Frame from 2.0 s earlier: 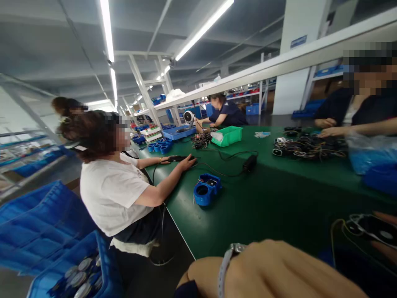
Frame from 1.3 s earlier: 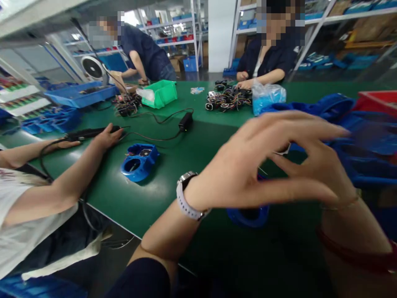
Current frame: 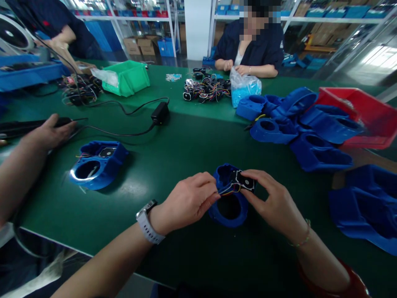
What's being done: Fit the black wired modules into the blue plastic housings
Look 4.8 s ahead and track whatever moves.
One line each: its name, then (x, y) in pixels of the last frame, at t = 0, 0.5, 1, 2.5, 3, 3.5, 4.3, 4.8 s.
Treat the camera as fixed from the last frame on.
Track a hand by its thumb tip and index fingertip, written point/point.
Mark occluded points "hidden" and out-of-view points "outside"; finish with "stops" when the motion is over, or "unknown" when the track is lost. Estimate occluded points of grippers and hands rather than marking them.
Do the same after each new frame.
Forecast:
blue plastic housing: (228, 197) (228, 197) (228, 197) (200, 185) (124, 169) (123, 158) (123, 142) (123, 142)
black wired module: (246, 180) (244, 183) (243, 183) (208, 168) (136, 158) (132, 153) (126, 145) (126, 145)
blue plastic housing: (273, 131) (273, 131) (273, 131) (273, 131) (273, 131) (277, 131) (233, 154) (214, 164)
left hand: (220, 196)/(214, 200) (235, 223)/(226, 222) (236, 229)/(227, 226) (189, 176)/(194, 175) (132, 184)/(134, 164) unknown
right hand: (244, 188)/(241, 175) (245, 190)/(239, 179) (247, 190)/(239, 179) (203, 163)/(205, 157) (140, 150)/(144, 145) (257, 141)/(261, 137) (230, 125)/(231, 115) (248, 125)/(248, 116)

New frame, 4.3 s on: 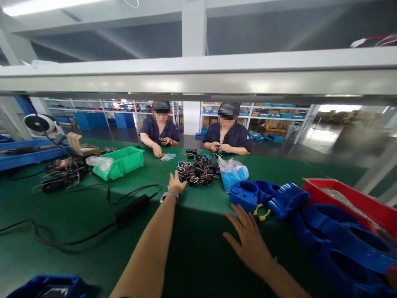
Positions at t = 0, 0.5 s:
blue plastic housing: (241, 294) outside
blue plastic housing: (245, 195) (254, 207)
left hand: (187, 181)/(180, 173) (192, 208)/(189, 195)
right hand: (227, 233)/(225, 215) (249, 229)/(245, 214)

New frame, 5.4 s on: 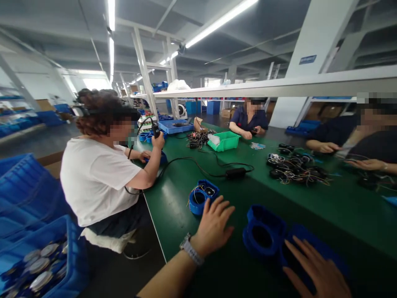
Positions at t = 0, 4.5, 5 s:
left hand: (232, 229)/(234, 209) (258, 166)/(256, 164) (252, 177)/(252, 171)

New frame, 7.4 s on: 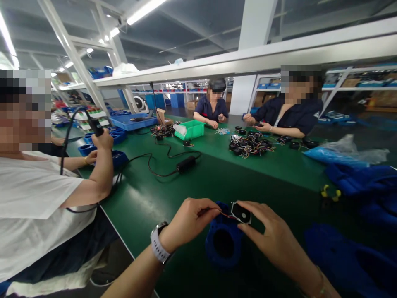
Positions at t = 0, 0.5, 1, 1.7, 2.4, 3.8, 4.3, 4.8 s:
blue plastic housing: (224, 238) (224, 238) (224, 238) (224, 238) (232, 244) (160, 188) (157, 187) (157, 187)
black wired module: (241, 213) (232, 215) (237, 220) (240, 222) (238, 226) (165, 181) (162, 179) (162, 179)
blue plastic housing: hidden hidden hidden hidden hidden (235, 230) (218, 214) hidden
left hand: (219, 210)/(223, 214) (218, 232)/(221, 238) (226, 238)/(225, 245) (230, 246)/(228, 254) (230, 251)/(233, 251) (160, 200)/(168, 180) (205, 222)/(216, 208) unknown
right hand: (243, 219)/(238, 202) (235, 221)/(227, 211) (240, 226)/(231, 217) (242, 230)/(233, 222) (241, 234)/(231, 224) (227, 258)/(226, 225) (224, 170)/(224, 160) (213, 157)/(214, 154)

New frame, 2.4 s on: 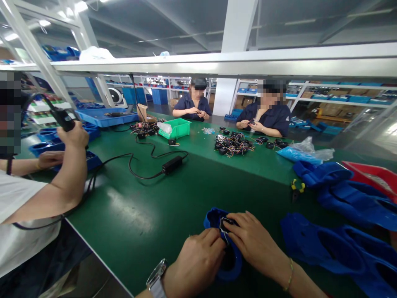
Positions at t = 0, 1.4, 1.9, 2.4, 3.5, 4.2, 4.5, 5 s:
blue plastic housing: (223, 244) (144, 193) (140, 192) stops
black wired module: (228, 225) (149, 185) (146, 182) stops
blue plastic housing: hidden (225, 229) (207, 215) hidden (228, 230) (248, 241) stops
black wired module: hidden hidden (197, 148) (201, 153) (281, 192) (250, 194) (247, 201) (244, 213)
left hand: (222, 252)/(224, 252) (144, 206)/(154, 184) (196, 225)/(207, 210) unknown
right hand: (231, 233)/(221, 224) (220, 259)/(216, 226) (212, 171)/(212, 160) (200, 157)/(200, 155) (278, 201)/(276, 188) (247, 206)/(241, 194) (248, 214)/(241, 203) (252, 227)/(239, 216)

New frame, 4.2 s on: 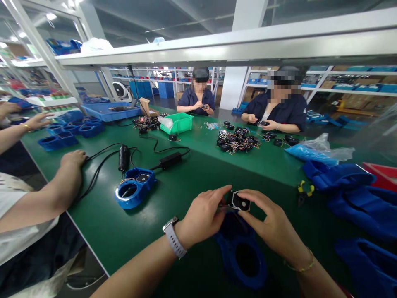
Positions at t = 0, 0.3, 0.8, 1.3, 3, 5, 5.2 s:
black wired module: (241, 201) (238, 208) (235, 219) (234, 218) (237, 224) hidden hidden
blue plastic housing: (369, 267) (369, 267) (369, 267) (369, 267) (369, 267) (369, 267) (394, 285)
left hand: (225, 211)/(232, 190) (219, 218)/(226, 218) (238, 257)/(234, 255) (237, 257)/(236, 254) (232, 252)/(232, 251) unknown
right hand: (241, 210)/(236, 197) (242, 219)/(236, 206) (247, 232)/(234, 219) (250, 230)/(237, 220) (250, 234)/(238, 223) (281, 225)/(285, 205) (364, 287)/(391, 271)

